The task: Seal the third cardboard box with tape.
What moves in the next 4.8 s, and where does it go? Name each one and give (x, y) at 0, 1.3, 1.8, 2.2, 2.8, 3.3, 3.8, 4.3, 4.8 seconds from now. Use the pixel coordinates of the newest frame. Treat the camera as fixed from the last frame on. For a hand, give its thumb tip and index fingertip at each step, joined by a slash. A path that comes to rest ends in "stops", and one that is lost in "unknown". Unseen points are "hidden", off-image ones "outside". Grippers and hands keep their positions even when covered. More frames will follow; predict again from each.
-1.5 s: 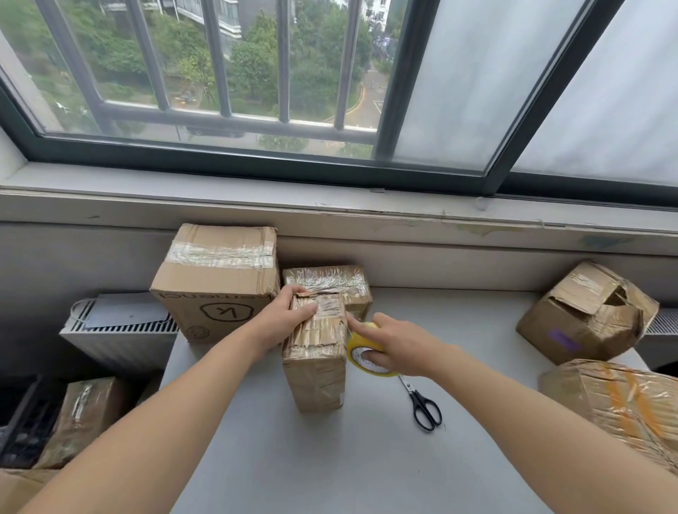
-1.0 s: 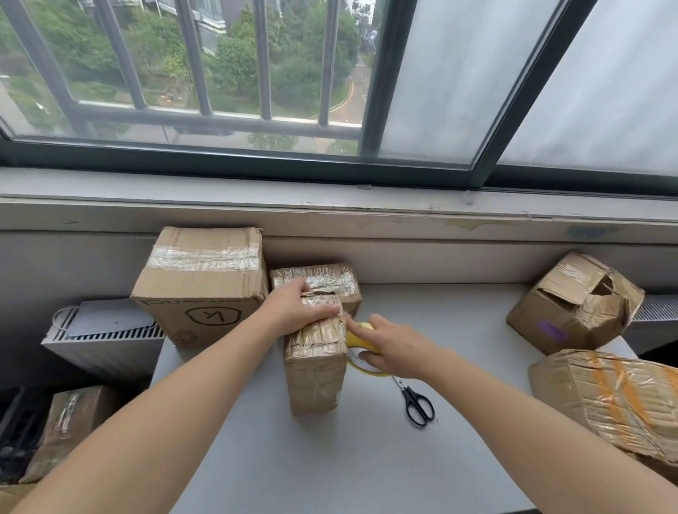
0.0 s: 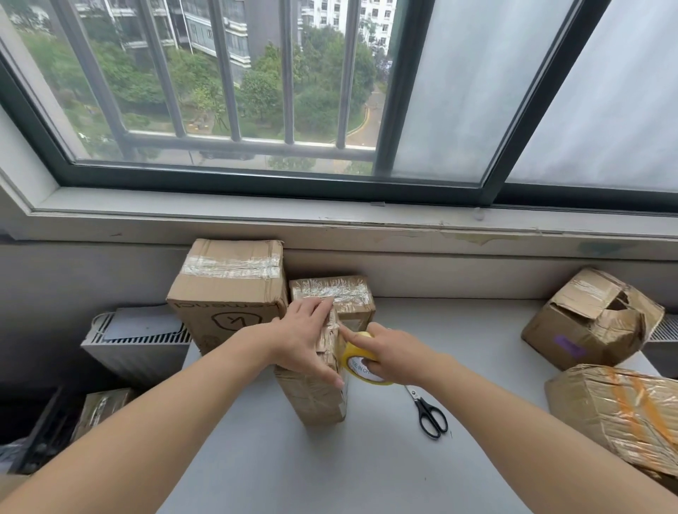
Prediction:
small taped cardboard box with shipping label: (315, 376) (358, 408) (360, 403) (362, 404) (366, 403) (366, 404) (374, 407) stops
yellow roll of packing tape: (367, 359) (347, 374) (384, 373) (382, 377) (429, 381) (445, 394) (447, 398) (451, 396) (448, 406)
left hand: (343, 389)/(333, 298) (316, 367)/(309, 356) (315, 366)/(310, 354) (339, 396)/(319, 348) (340, 396)/(328, 359) (340, 393)/(325, 353) (346, 436)/(347, 354) (345, 429)/(349, 354) (341, 428)/(348, 355)
right hand: (362, 355)/(340, 318) (351, 381)/(334, 337) (383, 379)/(368, 345) (374, 380)/(353, 357) (423, 384)/(394, 357) (437, 398)/(410, 371) (441, 403)/(415, 381) (445, 405)/(422, 377) (446, 412)/(420, 383)

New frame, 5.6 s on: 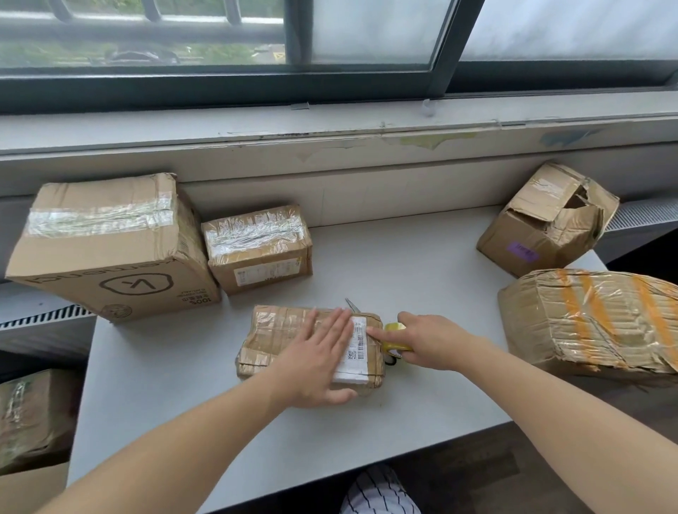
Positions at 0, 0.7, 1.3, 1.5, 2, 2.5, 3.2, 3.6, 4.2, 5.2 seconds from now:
small taped cardboard box with shipping label: (310, 347) (339, 342) (352, 351) (256, 374) (99, 441) (41, 479) (76, 479) (61, 482) (45, 469) (92, 434)
yellow roll of packing tape: (394, 339) (403, 340) (388, 265) (336, 248) (247, 252) (295, 261) (317, 265) (320, 263) (335, 276) (317, 306)
left hand: (359, 387)/(352, 317) (331, 385)/(343, 301) (347, 351)/(350, 251) (323, 343)/(308, 243) (278, 282)/(259, 248) (242, 295)/(229, 265) (255, 300)/(243, 263) (250, 300)/(238, 267) (246, 301)/(232, 264) (240, 280)/(242, 269)
right hand: (393, 343)/(365, 321) (404, 345)/(390, 302) (405, 270)/(394, 234) (347, 253)/(336, 218) (246, 250)/(234, 206) (289, 247)/(244, 222) (320, 249)/(276, 233) (326, 246)/(282, 234) (328, 275)/(287, 260) (321, 303)/(285, 266)

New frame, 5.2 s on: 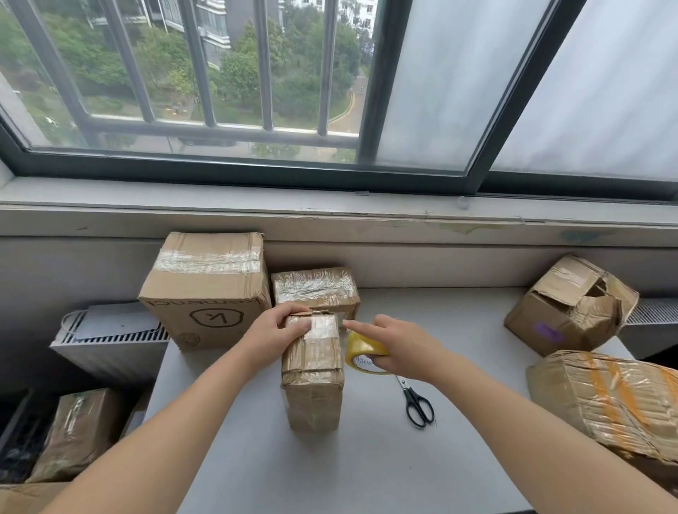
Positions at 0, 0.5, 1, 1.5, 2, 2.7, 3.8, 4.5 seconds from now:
small taped cardboard box with shipping label: (312, 372) (324, 376) (340, 377) (397, 414) stops
yellow roll of packing tape: (368, 353) (378, 352) (386, 330) (381, 316) (374, 330) (367, 336) (363, 330) (361, 332)
black-handled scissors: (414, 401) (414, 401) (414, 401) (414, 401) (414, 401) (414, 401) (414, 401) (415, 383)
left hand: (311, 321)/(313, 313) (335, 321)/(332, 304) (348, 337)/(352, 323) (376, 335)/(378, 315) (378, 324)/(371, 321) (371, 327)/(359, 339) (365, 328)/(349, 355) (361, 333)/(365, 339)
right hand: (370, 351)/(345, 315) (374, 355)/(356, 309) (395, 332)/(370, 290) (393, 308)/(360, 278) (382, 325)/(357, 290) (372, 320)/(362, 295) (405, 382)/(424, 384) (425, 392)/(435, 393)

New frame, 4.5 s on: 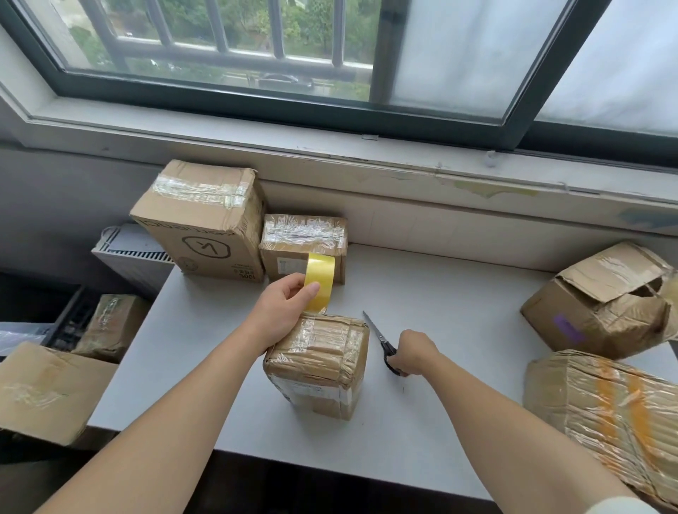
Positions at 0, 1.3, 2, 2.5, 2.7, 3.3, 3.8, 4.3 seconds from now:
yellow roll of packing tape: (318, 282) (310, 280) (309, 279) (302, 277) (305, 275) (295, 277) (293, 260) (286, 259)
black-handled scissors: (387, 348) (380, 312) (368, 311) (355, 306) (361, 310) (403, 342) (392, 369) (392, 369)
left hand: (316, 283)/(322, 290) (302, 283)/(314, 281) (301, 281)/(310, 282) (295, 278)/(307, 280) (299, 279)/(307, 279) (293, 269)/(300, 277) (293, 259)/(300, 265) (285, 258)/(290, 268)
right hand: (396, 359)/(403, 362) (369, 323)/(378, 322) (359, 326)/(369, 322) (359, 322)/(379, 307) (368, 326)/(383, 315) (409, 355)/(425, 351) (319, 258)/(330, 267) (287, 312)/(302, 314)

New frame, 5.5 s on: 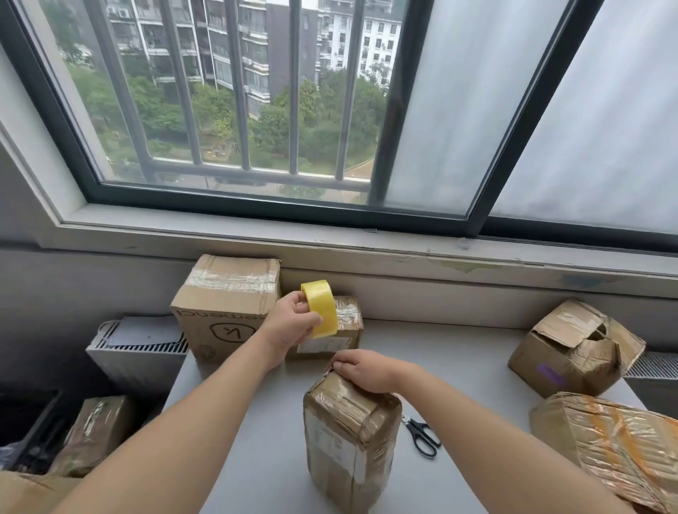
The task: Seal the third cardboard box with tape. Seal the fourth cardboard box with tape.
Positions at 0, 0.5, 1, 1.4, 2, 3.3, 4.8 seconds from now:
small taped cardboard box with shipping label: (351, 437) (329, 455) (329, 437) stops
yellow roll of packing tape: (319, 308) (315, 305) (319, 294) (320, 275) (317, 274) (316, 281) (315, 285)
left hand: (321, 321)/(320, 304) (321, 308)/(318, 296) (316, 307)/(323, 287) (319, 269)/(325, 266) (313, 261)/(330, 267) (313, 285)/(335, 274) (310, 293)/(332, 281)
right hand: (334, 364)/(328, 368) (302, 381)/(306, 394) (323, 349)/(328, 360) (331, 270)/(338, 256) (313, 252)/(309, 241) (319, 271)/(323, 258) (320, 277)/(324, 265)

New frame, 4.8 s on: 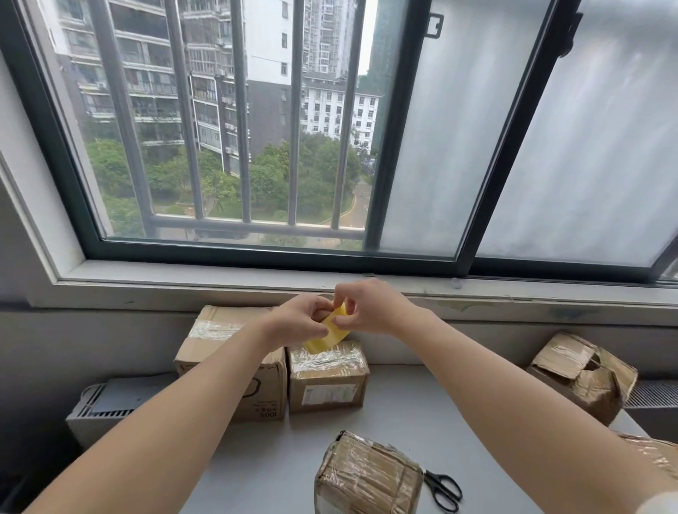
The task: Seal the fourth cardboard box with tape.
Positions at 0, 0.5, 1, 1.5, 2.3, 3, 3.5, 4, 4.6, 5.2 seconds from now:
yellow roll of packing tape: (328, 329) (328, 329) (325, 324) (328, 315) (329, 312) (333, 317) (338, 312) (340, 304) (342, 320) (351, 344)
left hand: (324, 336)/(343, 323) (322, 334)/(341, 321) (319, 327)/(332, 324) (320, 318)/(335, 315) (322, 316)/(339, 311) (330, 321)/(344, 301) (335, 314)/(349, 295) (343, 302)/(352, 294) (339, 325)/(351, 307) (346, 320)/(350, 329)
right hand: (333, 320)/(336, 308) (339, 312)/(333, 307) (337, 303)/(339, 302) (348, 300)/(353, 298) (338, 298)/(342, 298) (362, 297)/(369, 300) (366, 287)/(366, 296) (350, 283)/(363, 285) (369, 280)/(378, 282) (375, 289)/(381, 294)

